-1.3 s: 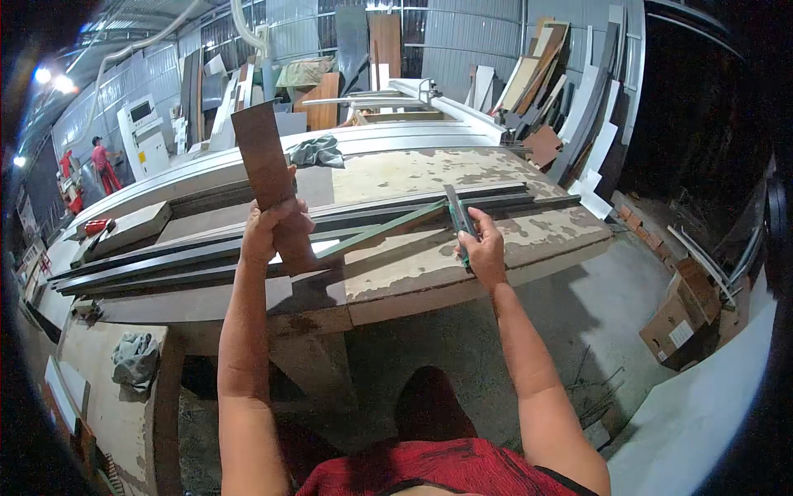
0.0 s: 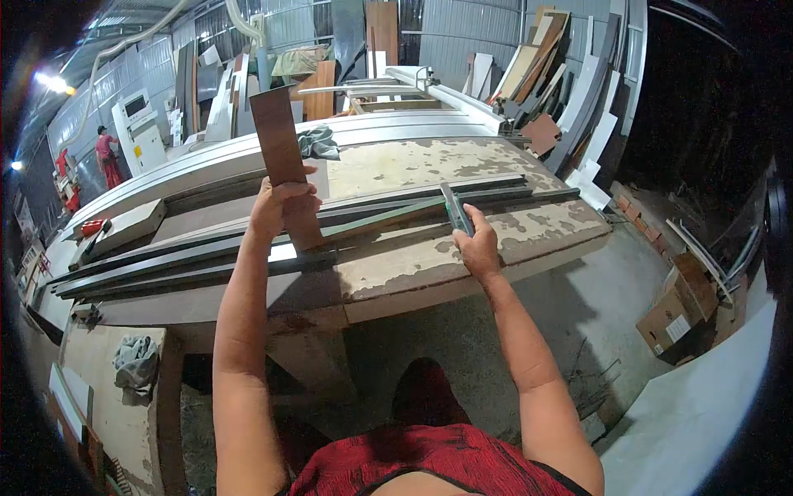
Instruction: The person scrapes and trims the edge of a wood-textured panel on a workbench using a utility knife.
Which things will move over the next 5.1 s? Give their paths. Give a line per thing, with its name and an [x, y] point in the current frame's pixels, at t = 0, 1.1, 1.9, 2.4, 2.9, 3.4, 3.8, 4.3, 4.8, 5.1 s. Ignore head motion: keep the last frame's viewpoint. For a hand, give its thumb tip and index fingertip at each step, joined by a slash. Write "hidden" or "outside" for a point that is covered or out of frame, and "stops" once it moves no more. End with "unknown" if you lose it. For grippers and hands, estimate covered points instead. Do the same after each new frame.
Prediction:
L-shaped wood-textured panel: [285, 171] [285, 172] [295, 190] [299, 210] [289, 207] stops
green utility knife: [457, 215] [388, 194] [386, 197] [386, 196] [445, 167] [456, 176] [441, 183] [430, 185] stops
left hand: [304, 187]/[310, 169] [306, 182]/[308, 177] [311, 201]/[282, 188] [380, 221]/[366, 214] [372, 217]/[363, 211] [406, 220]/[397, 210] [409, 215]/[400, 204] [412, 216]/[413, 200] stops
right hand: [457, 233]/[465, 208] [394, 219]/[397, 199] [395, 222]/[402, 210] [400, 221]/[400, 210] [431, 179]/[433, 187] [451, 179]/[448, 185] [434, 191]/[443, 177] [428, 198]/[437, 170] stops

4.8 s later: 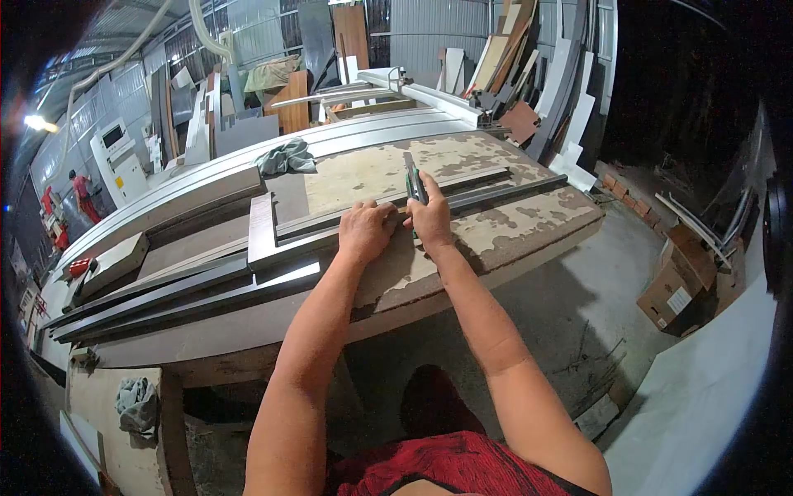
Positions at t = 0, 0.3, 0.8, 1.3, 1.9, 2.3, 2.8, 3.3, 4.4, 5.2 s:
green utility knife: [415, 187] [413, 188] [410, 189] [420, 218] [413, 224] [417, 229] [417, 229] [415, 227] [409, 225] [414, 232]
right hand: [414, 202]/[421, 176] [412, 200]/[420, 174] [408, 203]/[416, 175] [433, 233]/[423, 203] [424, 235]/[418, 219] [429, 244]/[426, 229] [425, 242]/[423, 229] [427, 238]/[423, 225] [418, 235]/[417, 213] [425, 244]/[422, 224]

